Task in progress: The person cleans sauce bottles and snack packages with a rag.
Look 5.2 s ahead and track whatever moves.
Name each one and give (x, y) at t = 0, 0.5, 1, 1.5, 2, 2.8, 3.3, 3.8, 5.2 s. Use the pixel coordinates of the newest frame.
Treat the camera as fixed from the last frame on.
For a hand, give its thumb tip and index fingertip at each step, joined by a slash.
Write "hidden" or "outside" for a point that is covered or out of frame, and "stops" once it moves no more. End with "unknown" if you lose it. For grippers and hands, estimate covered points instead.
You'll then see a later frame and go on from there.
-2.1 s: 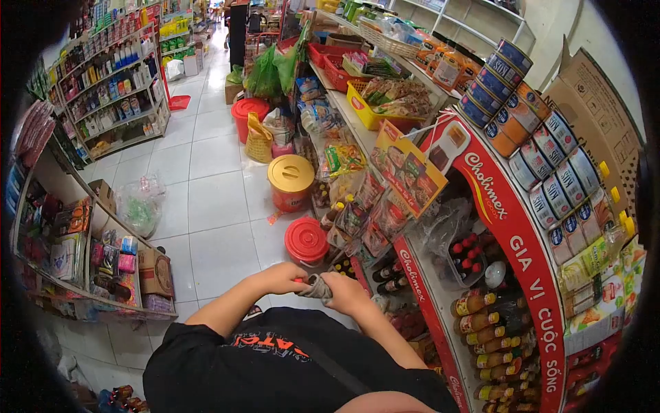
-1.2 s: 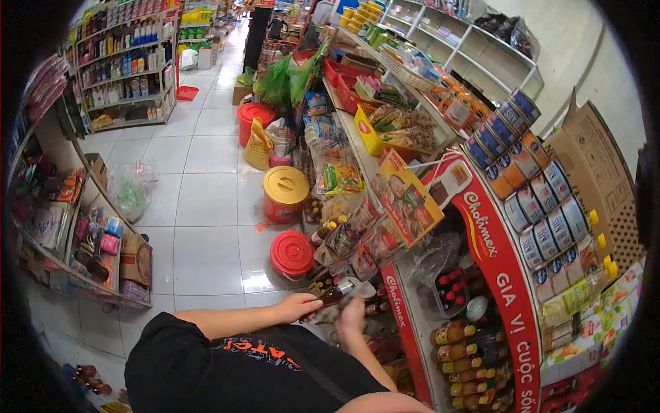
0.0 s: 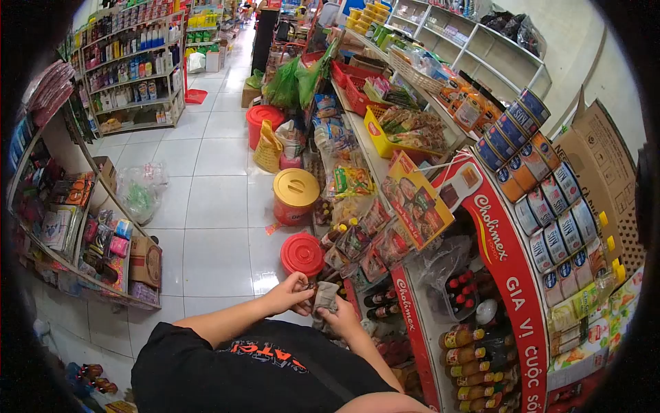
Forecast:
gray cleaning rag: (326, 297) (346, 301) (321, 280) (321, 303) (329, 303) (332, 300) (333, 297) (336, 295) (317, 291)
small dark sauce bottle with red cap: (311, 296) (327, 310) (338, 300) (328, 301) (316, 306) (317, 307) (318, 311) (320, 314) (308, 304)
left hand: (311, 293)/(310, 282) (318, 304)/(324, 297) (316, 291)/(322, 306) (321, 294)/(317, 284) (322, 299)/(315, 295) (321, 306)/(315, 295) (325, 310)/(317, 301) (323, 314)/(318, 303) (318, 304)/(313, 293)
right hand: (317, 309)/(323, 297) (350, 296)/(341, 294) (322, 308)/(325, 303) (317, 313)/(323, 298) (319, 307)/(317, 306) (328, 298)/(323, 300) (328, 297)/(325, 299) (345, 291)/(336, 289) (310, 312)/(317, 303)

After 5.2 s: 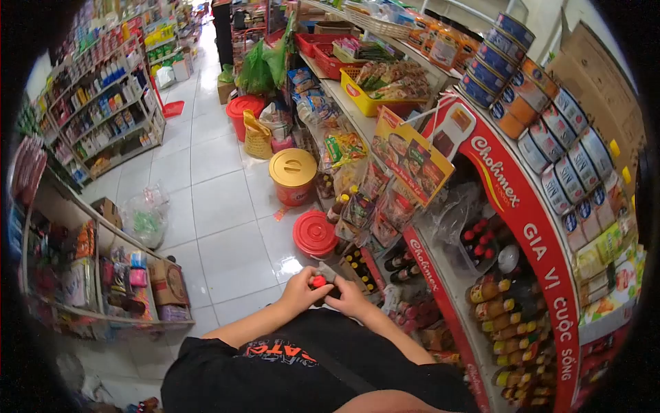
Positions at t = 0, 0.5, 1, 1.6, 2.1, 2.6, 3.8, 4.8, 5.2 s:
gray cleaning rag: (326, 274) (320, 277) (315, 258) (314, 264) (306, 272) (270, 258) (316, 176) (335, 174) (330, 163)
small dark sauce bottle with red cap: (320, 289) (355, 287) (487, 269) (502, 241) hidden hidden hidden hidden hidden
yellow and green mayonnaise pouch: hidden hidden hidden hidden hidden hidden hidden (381, 73) (393, 80)
left hand: (329, 288)/(321, 277) (312, 268)/(310, 265) (307, 261)/(305, 261) (303, 262)/(301, 262) (294, 263)/(293, 262) (256, 251)/(254, 250) (279, 172)/(277, 160) (373, 103)/(377, 97) (379, 89)/(383, 85)
right hand: (324, 297)/(329, 286) (349, 297)/(348, 273) (478, 257)/(489, 255) (500, 238)/(514, 231) (497, 236)/(506, 222) (474, 242)/(477, 240) (320, 173)/(322, 166) (335, 176)/(345, 171) (326, 167)/(336, 161)

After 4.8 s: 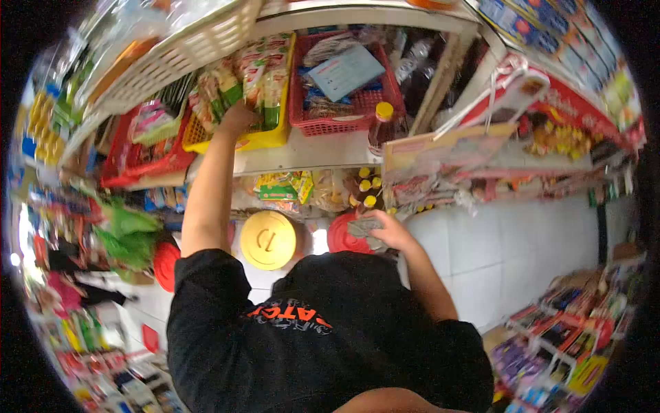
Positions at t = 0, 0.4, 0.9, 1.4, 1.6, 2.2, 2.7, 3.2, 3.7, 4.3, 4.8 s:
gray cleaning rag: (367, 232) (361, 239) (311, 209) (310, 222) (349, 231) (542, 283) (581, 274) (615, 248) (629, 238) (634, 232) (633, 231)
yellow and green mayonnaise pouch: (221, 88) (243, 74) (301, 151) (304, 192) (325, 214) (548, 240) (593, 251) (615, 224) (620, 237) (630, 231) (632, 229)
left hand: (265, 124)/(252, 111) (248, 104)/(238, 93) (279, 180)/(300, 173) (289, 220)/(311, 214) (318, 254)/(340, 234) (542, 285)/(538, 253) (582, 270)/(591, 252) (611, 234)/(612, 225) (621, 236)/(618, 239) (630, 230)/(629, 232) (632, 225)/(631, 230)
right hand: (372, 233)/(365, 216) (367, 247)/(361, 230) (324, 220)/(326, 195) (314, 225)/(318, 208) (345, 235)/(353, 216) (532, 288)/(550, 281) (579, 273)/(583, 268) (613, 249)/(616, 251) (629, 238)/(631, 238) (635, 232)/(636, 233) (632, 230)/(633, 232)

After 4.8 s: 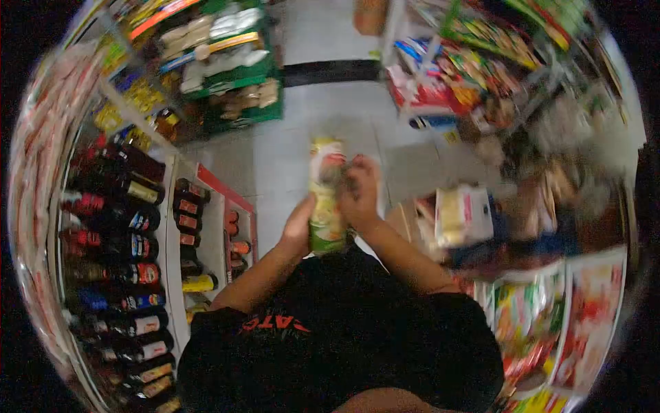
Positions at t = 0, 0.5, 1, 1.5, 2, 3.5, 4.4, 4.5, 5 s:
gray cleaning rag: (340, 181) (287, 115) (245, 50) (181, 47) (145, 64) (143, 82) (137, 97) (135, 93) (135, 69)
yellow and green mayonnaise pouch: (327, 196) (268, 99) (228, 33) (164, 57) (145, 74) (155, 78) (136, 90) (134, 92) (141, 86)
left hand: (309, 195)/(332, 196) (266, 109)/(266, 107) (226, 39)/(224, 38) (173, 53)/(163, 63) (154, 68)/(141, 82) (150, 68)/(153, 92) (145, 79)/(144, 93) (144, 78)/(141, 92) (155, 70)/(148, 87)
right hand: (336, 186)/(345, 173) (284, 100)/(285, 94) (245, 50)/(245, 44) (182, 43)/(178, 47) (143, 65)/(135, 70) (143, 77)/(143, 86) (142, 92)/(132, 105) (140, 89)/(130, 99) (139, 68)/(128, 74)

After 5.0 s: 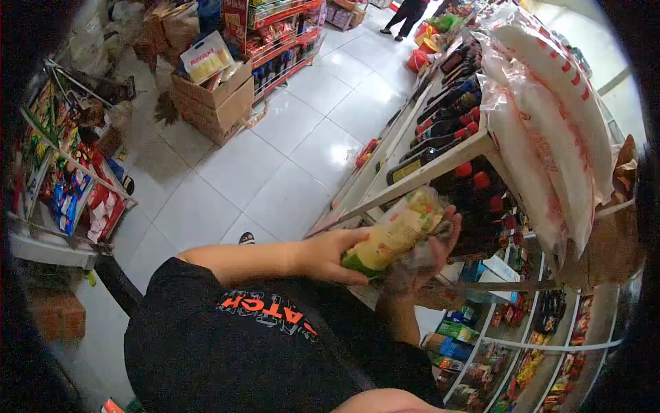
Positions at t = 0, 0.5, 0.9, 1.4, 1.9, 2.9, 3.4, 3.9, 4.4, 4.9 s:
gray cleaning rag: (415, 262) (412, 272) (396, 286) (376, 283) (377, 275) (377, 260) (434, 262) (425, 267) (441, 263) (407, 280)
yellow and green mayonnaise pouch: (398, 233) (398, 237) (435, 242) (437, 231) (418, 272) (369, 209) (384, 269) (381, 243) (385, 272) (364, 270)
left hand: (364, 284)/(383, 239) (359, 287)/(383, 243) (378, 270)/(404, 228) (388, 261)/(409, 206) (378, 271)/(397, 243) (347, 206)/(357, 197) (375, 272)/(375, 260) (366, 242)/(367, 228) (377, 272)/(380, 262) (363, 267)/(362, 256)
right hand: (405, 256)/(432, 238) (409, 249)/(438, 240) (386, 263)/(425, 247) (379, 266)/(394, 242) (389, 257)/(383, 231) (375, 261)/(378, 242) (428, 261)/(446, 245) (450, 268)/(447, 250) (435, 269)/(451, 247) (409, 280)/(417, 260)

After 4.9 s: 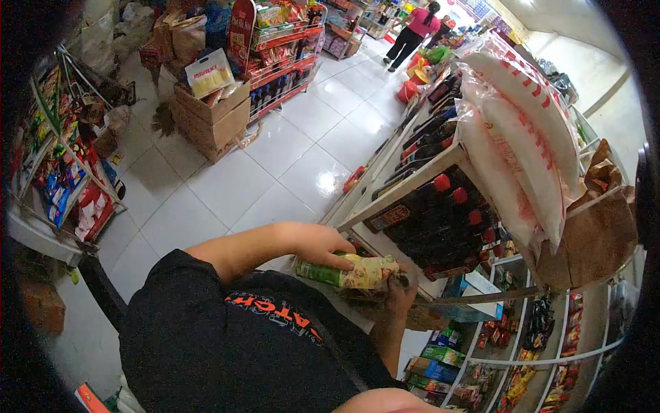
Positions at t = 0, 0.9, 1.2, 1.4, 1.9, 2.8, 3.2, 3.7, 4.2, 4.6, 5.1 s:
gray cleaning rag: (390, 285) (344, 248) (288, 193) (298, 148) (244, 119) (351, 56) (377, 50) (390, 62) (410, 44) (410, 37) (420, 37)
yellow and green mayonnaise pouch: (350, 273) (342, 225) (303, 168) (278, 162) (242, 99) (339, 63) (358, 48) (383, 48) (405, 37) (411, 30) (417, 34)
left hand: (349, 268)/(348, 260) (325, 224)/(334, 221) (280, 176)/(294, 173) (262, 161)/(278, 158) (235, 115)/(239, 103) (335, 62)/(337, 64) (353, 46)/(356, 49) (380, 44)/(380, 46) (403, 37)/(402, 37) (409, 27)/(410, 33) (416, 33)/(414, 34)
right hand: (392, 284)/(399, 267) (333, 246)/(355, 224) (286, 202)/(291, 173) (294, 146)/(306, 127) (244, 125)/(253, 100) (347, 59)/(360, 50) (374, 46)/(373, 48) (401, 63)/(396, 64) (408, 40)/(406, 42) (408, 34)/(410, 36) (419, 35)/(420, 37)

